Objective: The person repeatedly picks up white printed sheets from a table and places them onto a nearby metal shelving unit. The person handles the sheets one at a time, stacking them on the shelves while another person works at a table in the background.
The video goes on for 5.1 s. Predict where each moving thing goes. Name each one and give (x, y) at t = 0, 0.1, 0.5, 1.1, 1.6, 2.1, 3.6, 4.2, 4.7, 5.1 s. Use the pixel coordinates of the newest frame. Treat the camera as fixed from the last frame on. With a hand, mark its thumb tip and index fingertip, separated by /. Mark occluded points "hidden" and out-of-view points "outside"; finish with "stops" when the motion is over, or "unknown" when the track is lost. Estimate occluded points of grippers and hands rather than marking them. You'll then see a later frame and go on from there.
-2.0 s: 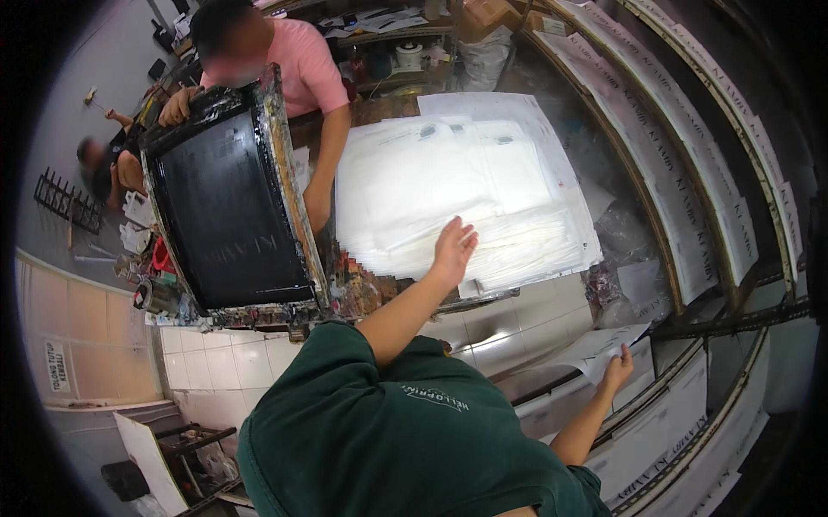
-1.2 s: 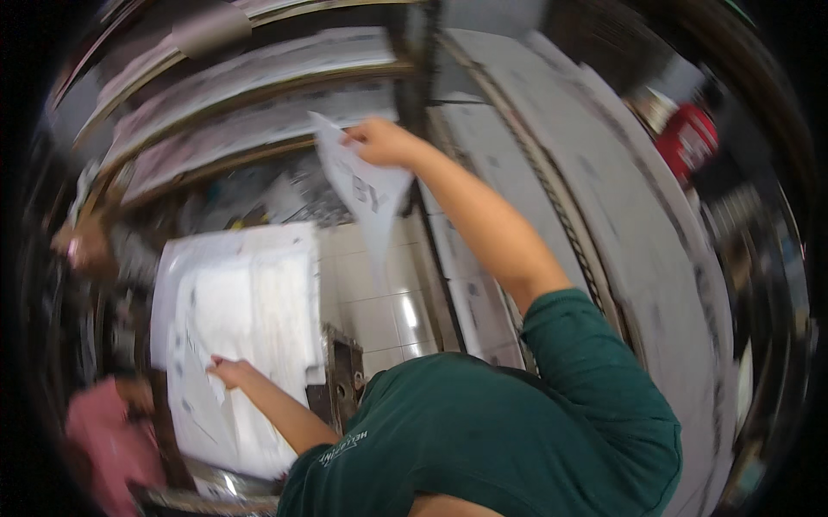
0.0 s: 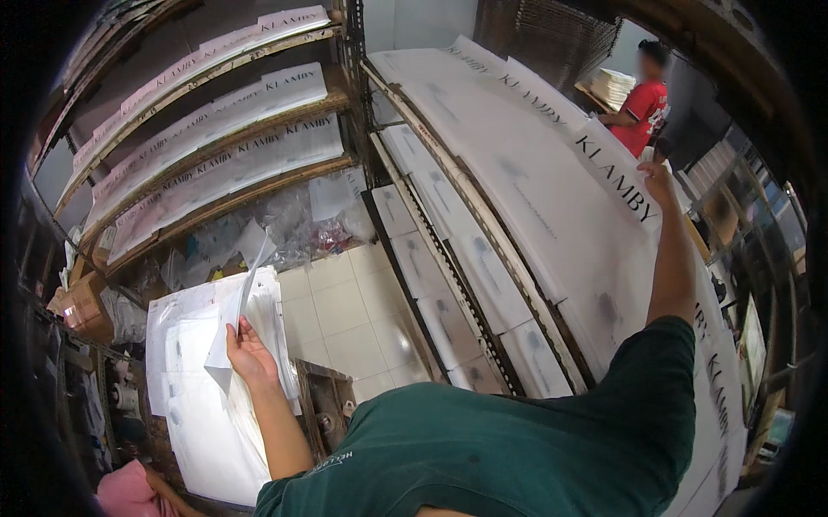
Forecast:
white KLAMBY printed sheet: (235, 317) (238, 316) (240, 319) (266, 274) (288, 283) (366, 301) (368, 271) (340, 272) (308, 242) (615, 308)
white KLAMBY printed sheet: hidden hidden hidden hidden hidden hidden hidden (231, 492) (193, 411) (210, 319)
left hand: (227, 325)/(236, 319) (229, 328)/(237, 320) (236, 328)/(245, 321) (252, 259)/(259, 255) (316, 287)/(325, 279) (268, 388)/(276, 381) (251, 428)/(254, 423) (234, 466)/(237, 453) (193, 390)/(198, 376) (220, 321)/(230, 308)
right hand: (652, 179)/(641, 167) (651, 181)/(642, 168) (649, 180)/(644, 167) (431, 80)/(421, 66) (323, 239)/(315, 230) (372, 211)/(369, 194) (367, 215)/(355, 204) (356, 223)/(343, 210) (334, 171)/(313, 156) (770, 239)/(755, 197)

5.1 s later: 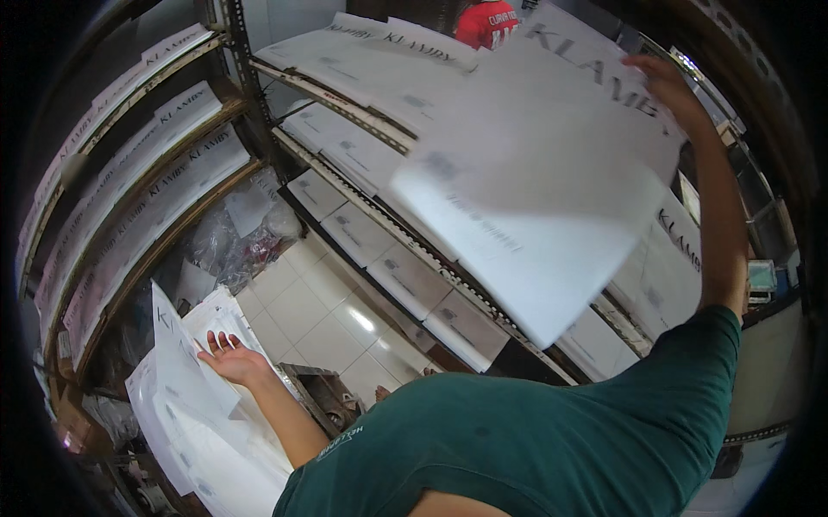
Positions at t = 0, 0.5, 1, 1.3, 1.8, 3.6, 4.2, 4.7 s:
white KLAMBY printed sheet: (537, 187) (566, 213) (555, 211) (553, 216) (547, 198) stops
white KLAMBY printed sheet: (188, 359) (238, 310) (312, 296) (326, 304) (316, 287) (336, 293) (337, 281) (371, 229)
white KLAMBY printed sheet: hidden hidden hidden hidden hidden hidden outside (209, 453)
left hand: (198, 356)/(201, 340) (241, 319)/(249, 302) (274, 314)/(280, 296) (275, 318)/(283, 300) (271, 294)/(279, 275) (285, 453)/(288, 442) (284, 516)/(277, 495) (198, 451)/(197, 433)
right hand: (652, 90)/(628, 63) (646, 159)/(632, 144) (630, 154)/(618, 142) (629, 153)/(618, 139) (503, 42)/(482, 23) (338, 212)/(320, 202) (335, 218)/(317, 208) (406, 197)/(381, 181)

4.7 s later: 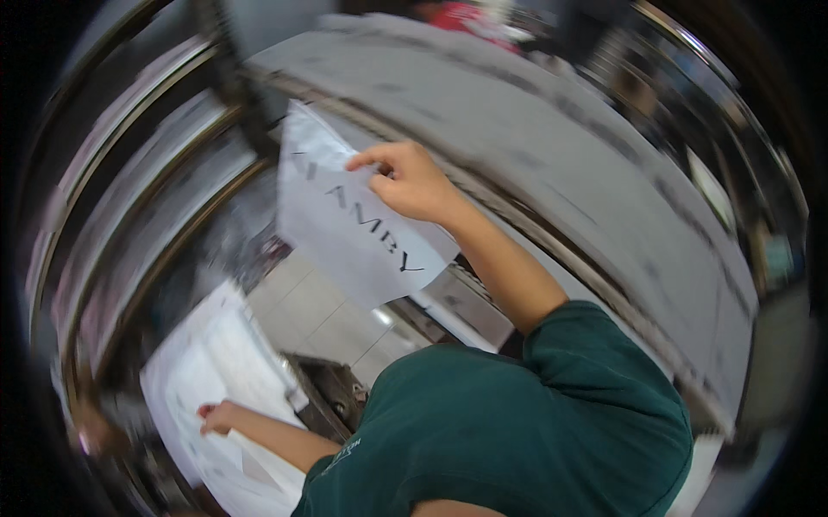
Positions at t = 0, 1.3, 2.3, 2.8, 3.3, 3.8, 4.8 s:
white KLAMBY printed sheet: (356, 213) (666, 279) (685, 303) stops
white KLAMBY printed sheet: (213, 433) (334, 337) (329, 325) (345, 325) (395, 258) (412, 273) (382, 267)
left hand: (203, 430)/(204, 413) (285, 359)/(303, 343) (279, 310)/(293, 283) (349, 335)/(364, 313) (333, 380)/(346, 363) (313, 389)/(327, 370) (295, 429)/(301, 418)
right hand: (387, 180)/(363, 165) (710, 205)/(702, 198) (317, 311)/(292, 278) (350, 277)/(344, 265) (396, 221)/(384, 207) (411, 227)/(397, 208) (374, 228)/(357, 214)

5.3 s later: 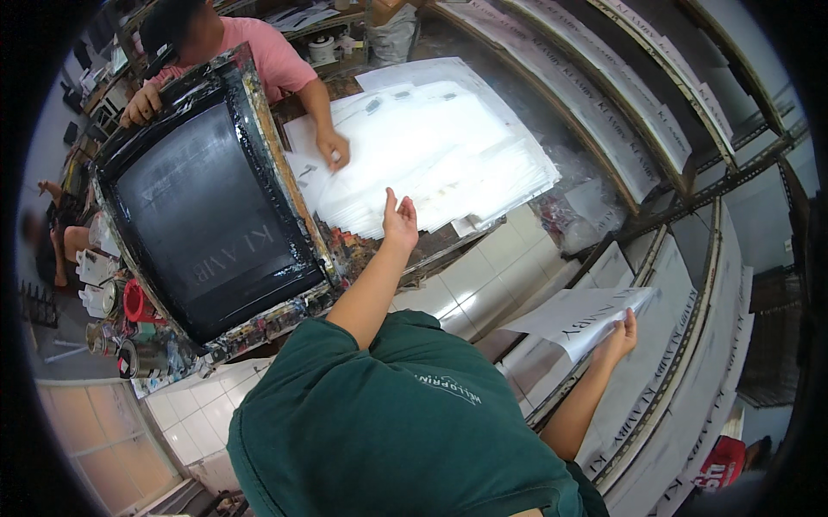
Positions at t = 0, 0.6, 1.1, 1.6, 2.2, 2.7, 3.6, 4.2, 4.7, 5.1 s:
white KLAMBY printed sheet: (580, 321) (608, 318) outside outside outside outside hidden hidden hidden hidden
white KLAMBY printed sheet: (305, 162) (393, 165) (510, 126) (553, 191) (559, 232) (532, 271) (631, 219) (586, 207) (604, 163) (588, 135)
left hand: (388, 189)/(401, 198) (419, 138)/(429, 138) (525, 122)/(537, 126) (565, 179)/(581, 190) (549, 185)/(567, 197) (558, 201)/(575, 212) (612, 185)/(626, 202) (554, 163)/(558, 173) (504, 111)/(509, 115) (432, 119)/(430, 121)
right hand: (617, 323)/(628, 308) (628, 345)/(641, 328) unknown

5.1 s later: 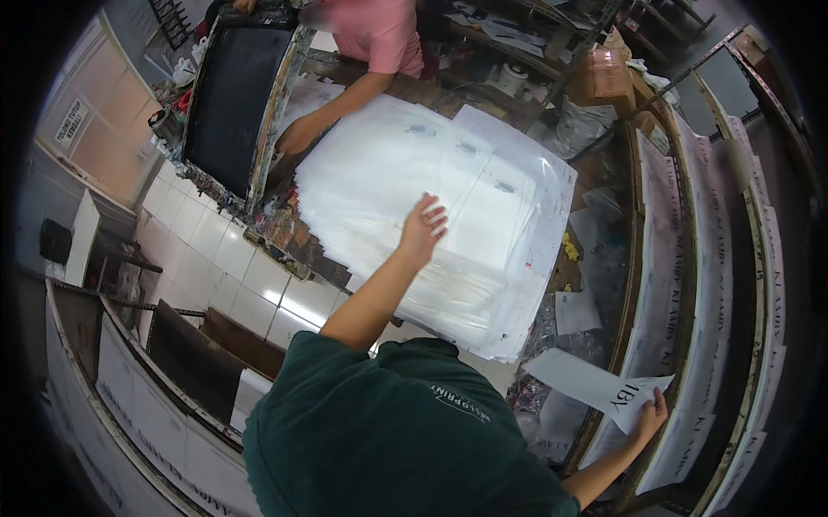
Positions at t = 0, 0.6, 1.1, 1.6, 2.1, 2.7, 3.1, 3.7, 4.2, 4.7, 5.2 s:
white KLAMBY printed sheet: (595, 385) (596, 392) (558, 490) outside outside outside stops
white KLAMBY printed sheet: (308, 101) (413, 137) (600, 228) (612, 306) (590, 346) (591, 344) (593, 355) (612, 398) (577, 394) (582, 390) (574, 395)
left hand: (427, 196)/(439, 199) (418, 162)/(420, 164) (588, 217)/(584, 218) (614, 286)/(611, 292) (620, 309)/(617, 315) (619, 310)/(616, 318) (608, 313)/(606, 319) (575, 382)/(571, 380) (490, 268)/(495, 271) (474, 275)/(479, 277) (429, 241)/(436, 241)
right hand: (647, 404)/(655, 387) (625, 434)/(639, 416) outside outside outside outside outside (579, 398)/(586, 391) (618, 386)/(624, 382) (618, 392)/(623, 386) (610, 390)/(617, 385)

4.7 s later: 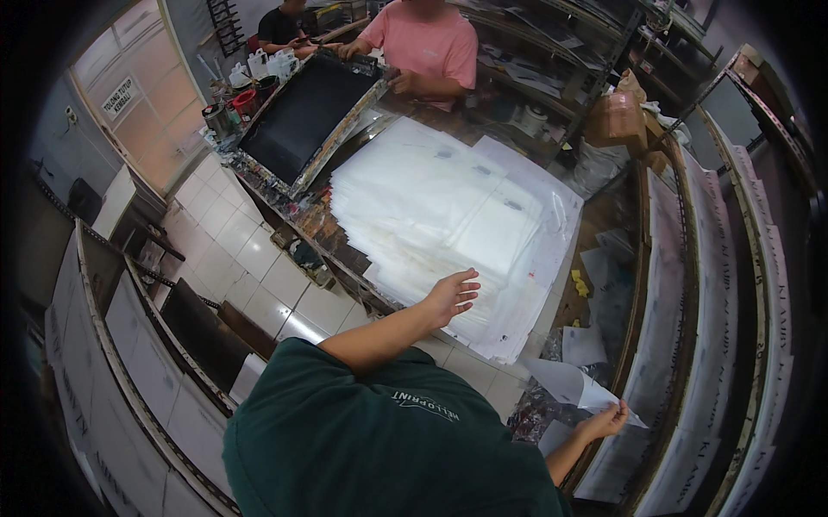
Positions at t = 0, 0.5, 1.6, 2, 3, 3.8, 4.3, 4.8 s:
white KLAMBY printed sheet: (576, 388) (566, 390) (531, 436) outside outside hidden hidden hidden
white KLAMBY printed sheet: hidden (345, 121) (480, 186) (593, 346) (558, 443) (559, 403) (493, 423) (483, 451)
left hand: (473, 272)/(478, 278) (434, 241)/(441, 244) (467, 180)/(483, 191) (558, 291)/(564, 309) (573, 357)/(567, 378) (515, 418)/(509, 432) (466, 366)/(471, 380) (398, 285)/(410, 307)
right hand: (617, 406)/(623, 400) (609, 405)/(617, 400) (532, 470)/(550, 462) outside outside (487, 466)/(505, 473) (535, 479)/(543, 480) (502, 469)/(515, 467)

